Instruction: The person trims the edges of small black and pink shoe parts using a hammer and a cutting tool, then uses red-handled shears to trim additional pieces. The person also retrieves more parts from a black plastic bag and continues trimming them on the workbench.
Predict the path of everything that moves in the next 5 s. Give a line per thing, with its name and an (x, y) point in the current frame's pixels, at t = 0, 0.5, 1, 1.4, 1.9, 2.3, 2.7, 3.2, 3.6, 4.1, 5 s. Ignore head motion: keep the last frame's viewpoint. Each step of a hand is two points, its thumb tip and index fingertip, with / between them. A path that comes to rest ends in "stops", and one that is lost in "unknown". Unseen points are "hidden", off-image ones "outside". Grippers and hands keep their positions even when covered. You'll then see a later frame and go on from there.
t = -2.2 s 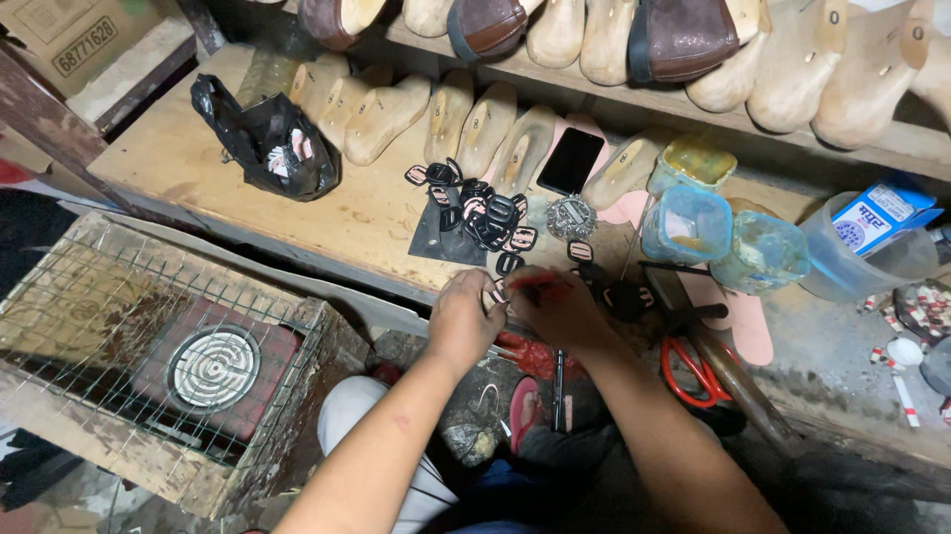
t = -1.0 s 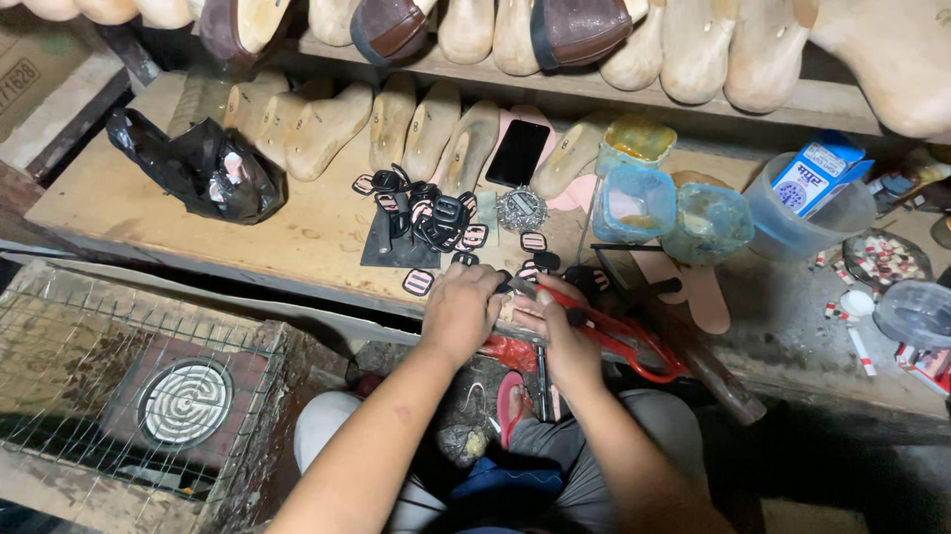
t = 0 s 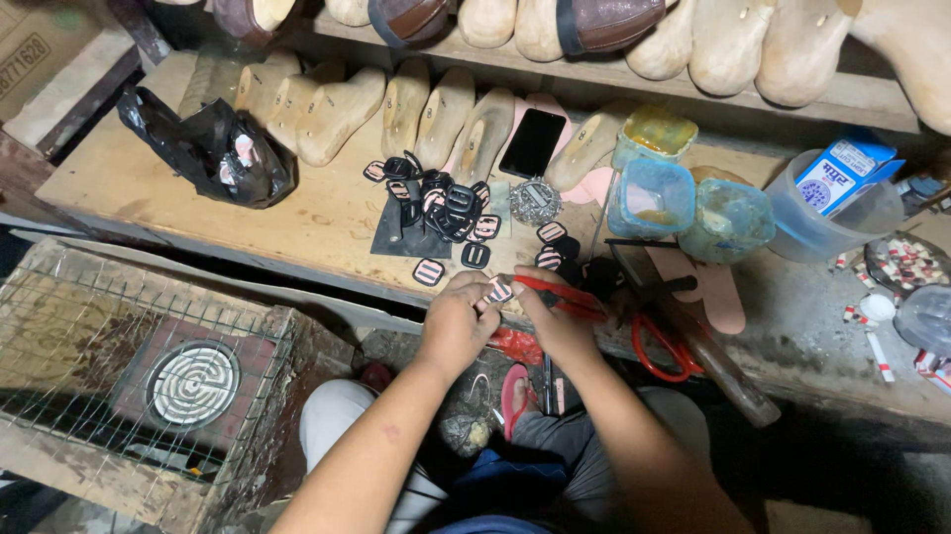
red-handled shears: (553, 291) (547, 291) (556, 274) (541, 295) (528, 308) (548, 305) (543, 314) (574, 304) (597, 299) (593, 298) (565, 300)
black and pink shoe part: (498, 289) (497, 290) (501, 289) (497, 290) (494, 287) (502, 285) (503, 285) (494, 277) (476, 272) (453, 266) (453, 266)
black and pink shoe part: (548, 258) (548, 258) (548, 258) (548, 258) (548, 258) (548, 258) (548, 258) (548, 258) (548, 258) (539, 266) (502, 292)
left hand: (492, 306)/(494, 289) (491, 306)/(495, 293) (494, 304)/(489, 304) (493, 305)/(491, 306) (495, 298)/(492, 298) (491, 277)/(475, 264) (491, 275)/(470, 269) (480, 275)/(475, 272) (493, 272)/(499, 264) (539, 275)/(538, 258) (500, 307)/(493, 292)
right hand: (519, 289)/(519, 275) (517, 292)/(514, 280) (518, 283)/(517, 277) (515, 298)/(514, 280) (510, 306)/(503, 287) (525, 304)/(516, 286) (519, 307)/(513, 290) (546, 300)/(546, 281) (585, 281)/(575, 263) (597, 282)/(581, 256) (534, 294)/(534, 280)

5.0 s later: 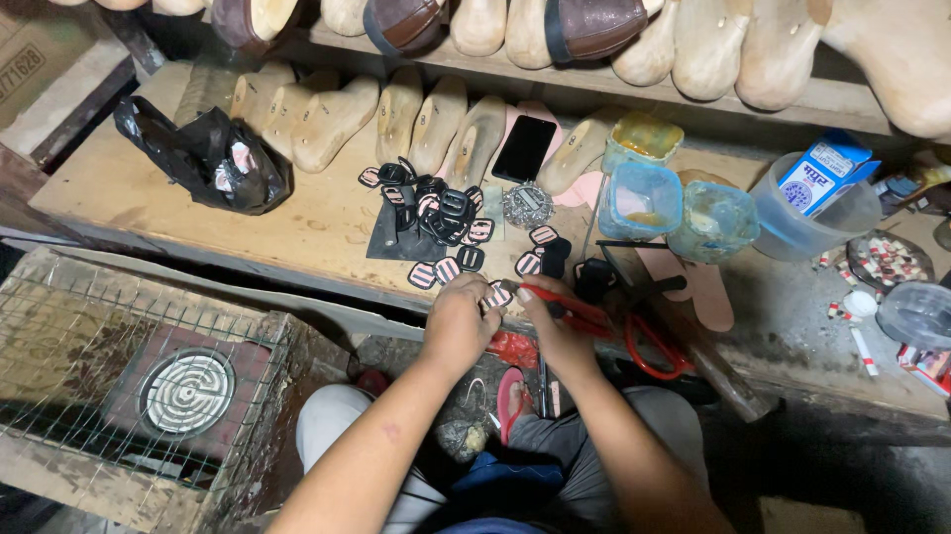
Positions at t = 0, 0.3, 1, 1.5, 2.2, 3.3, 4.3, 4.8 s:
red-handled shears: (559, 303) (553, 299) (545, 296) (565, 291) (535, 320) (543, 314) (588, 294) (585, 298)
black and pink shoe part: (496, 295) (498, 295) (499, 293) (498, 294) (496, 292) (503, 289) (482, 273) (481, 267)
black and pink shoe part: (529, 264) (529, 264) (529, 264) (529, 264) (529, 264) (529, 264) (529, 264) (513, 276)
left hand: (495, 310)/(488, 296) (495, 311)/(490, 301) (491, 309)/(488, 305) (494, 308)/(485, 285) (497, 309)/(480, 284) (492, 280)/(478, 268) (476, 279)/(481, 262) (510, 278)/(506, 259)
right hand: (527, 297)/(528, 283) (521, 295)/(523, 284) (514, 296)/(514, 286) (527, 292)/(528, 281) (513, 315)/(509, 293) (525, 310)/(517, 289) (563, 285)/(558, 268) (564, 282)/(559, 263)

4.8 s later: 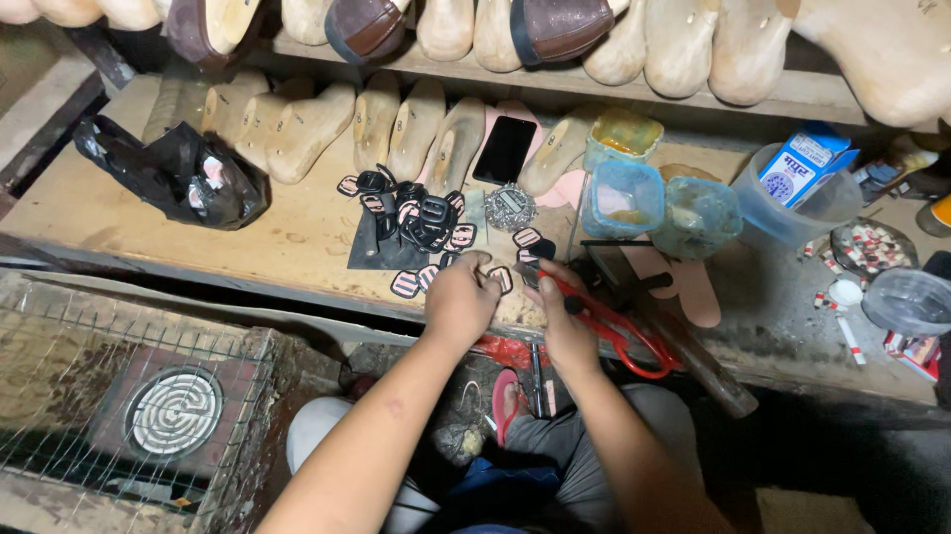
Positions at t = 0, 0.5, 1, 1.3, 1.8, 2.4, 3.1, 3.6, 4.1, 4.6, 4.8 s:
red-handled shears: (572, 298) (552, 296) (549, 296) (546, 295) (556, 295) (535, 311) (544, 310) (541, 322) (546, 311) (540, 325) (536, 326)
left hand: (496, 281)/(491, 262) (491, 307)/(490, 298) (495, 308)/(485, 299) (497, 306)/(486, 296) (495, 306)/(478, 287) (497, 309)/(478, 290) (495, 294)/(480, 275) (483, 281)/(471, 274) (487, 290)/(474, 271) (482, 288)/(473, 282) (483, 287)/(473, 283)
right hand: (551, 283)/(546, 264) (521, 293)/(522, 278) (518, 297)/(518, 279) (515, 298)/(512, 284) (521, 295)/(522, 282) (508, 306)/(507, 289) (518, 306)/(517, 287) (519, 313)/(510, 291) (512, 303)/(511, 292) (517, 312)/(513, 291) (513, 312)/(510, 293)

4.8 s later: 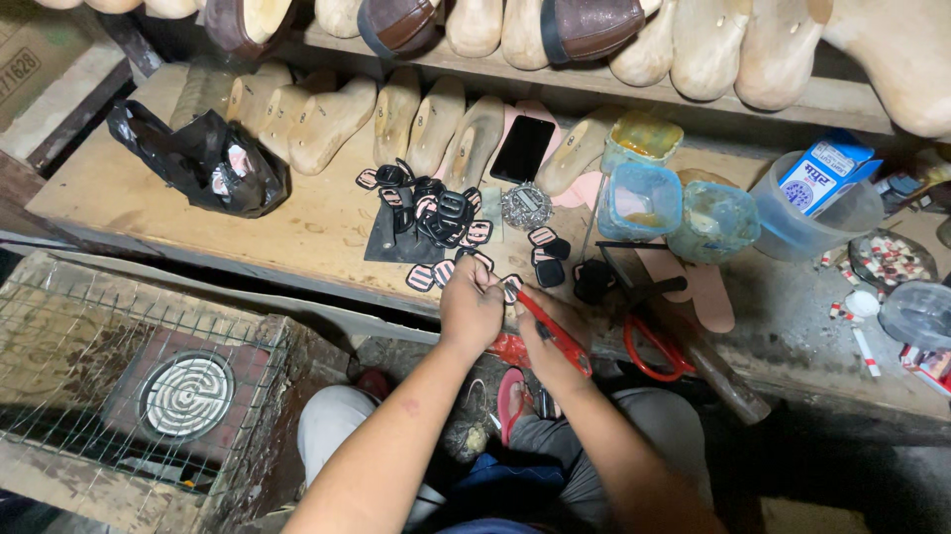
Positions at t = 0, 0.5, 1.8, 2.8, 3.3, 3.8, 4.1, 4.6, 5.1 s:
red-handled shears: (547, 325) (555, 329) (590, 312) (578, 311) (571, 307) (575, 306) (570, 320) (573, 320) (572, 338)
black and pink shoe part: (511, 288) (512, 288) hidden (480, 270) stops
black and pink shoe part: (548, 273) (548, 273) (521, 284) (521, 294) stops
left hand: (495, 284)/(486, 280) (494, 284)/(485, 286) (509, 270)/(511, 267) (513, 309)/(512, 295) (515, 307)/(513, 294) (516, 308)/(517, 289) (509, 292)/(513, 284) (509, 294)/(508, 290) (506, 295)/(505, 290)
right hand: (525, 310)/(523, 291) (531, 318)/(527, 298) (564, 298)/(565, 279) (544, 300)/(546, 284) (541, 300)/(539, 288) (543, 303)/(542, 290) (539, 310)/(538, 295) (541, 313)/(539, 300) (543, 326)/(543, 304)

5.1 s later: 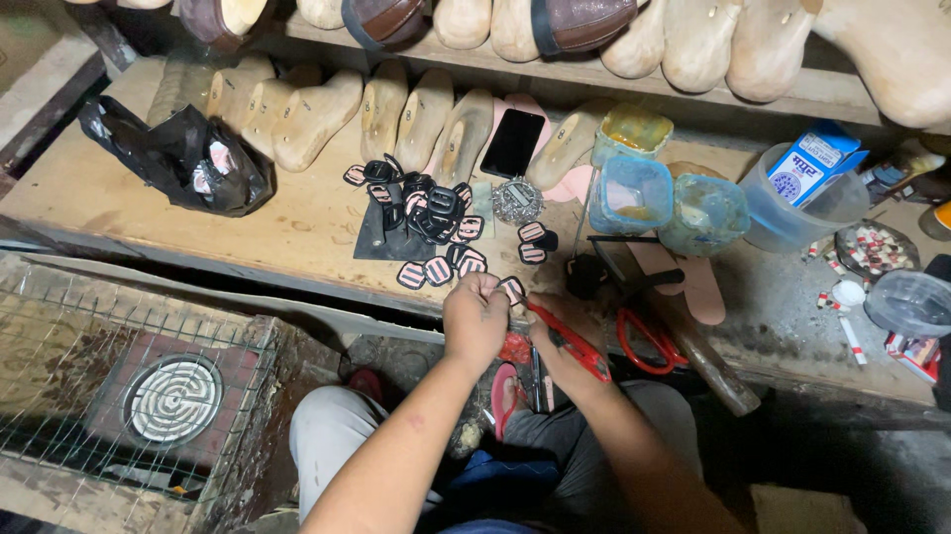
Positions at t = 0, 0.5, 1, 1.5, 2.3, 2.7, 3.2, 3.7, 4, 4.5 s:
left hand: (498, 290)/(497, 285) (494, 289)/(499, 287) (504, 300)/(495, 278) (513, 303)/(495, 279) (504, 294)/(497, 271) (493, 281)/(481, 270) (495, 285)/(483, 273) (490, 281)/(483, 273) (492, 280)/(481, 278) (488, 284)/(479, 280)

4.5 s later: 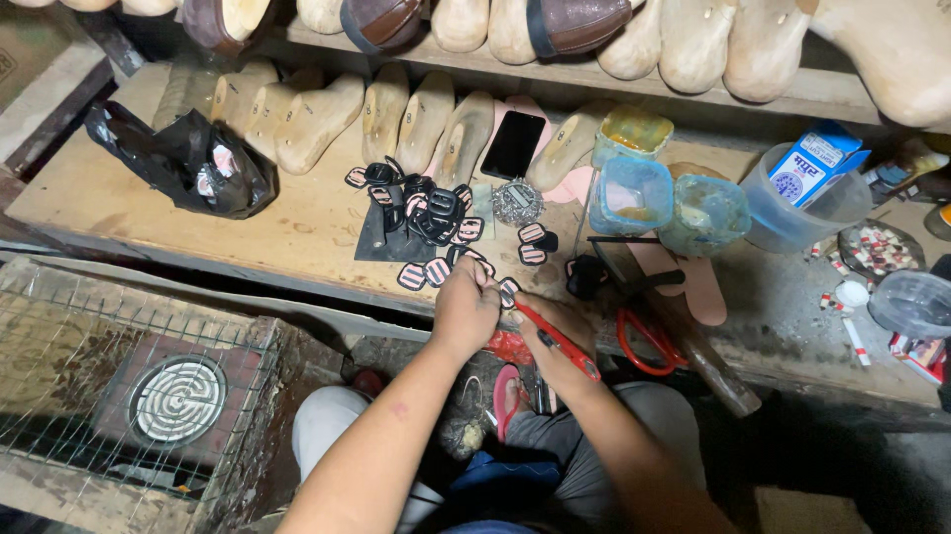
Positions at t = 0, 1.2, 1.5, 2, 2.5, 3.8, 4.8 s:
red-handled shears: (553, 332) (584, 328) (588, 324) (591, 313) (579, 312) (574, 315) (576, 322)
black and pink shoe part: (507, 292) hidden hidden (481, 274) (481, 274) (481, 274) hidden
black and pink shoe part: (530, 254) (534, 254) (522, 267) (521, 297) stops
left hand: (490, 285)/(480, 282) (521, 266)/(525, 258) (499, 279)/(512, 265) (523, 321)/(513, 305) (513, 319)/(513, 306) (513, 315)/(513, 306) (511, 291)/(497, 273)
right hand: (527, 318)/(522, 297) (565, 306)/(562, 286) (569, 305)/(565, 285) (558, 299)/(547, 289) (547, 305)/(547, 290) (538, 310)/(538, 293) (543, 314)/(543, 296)

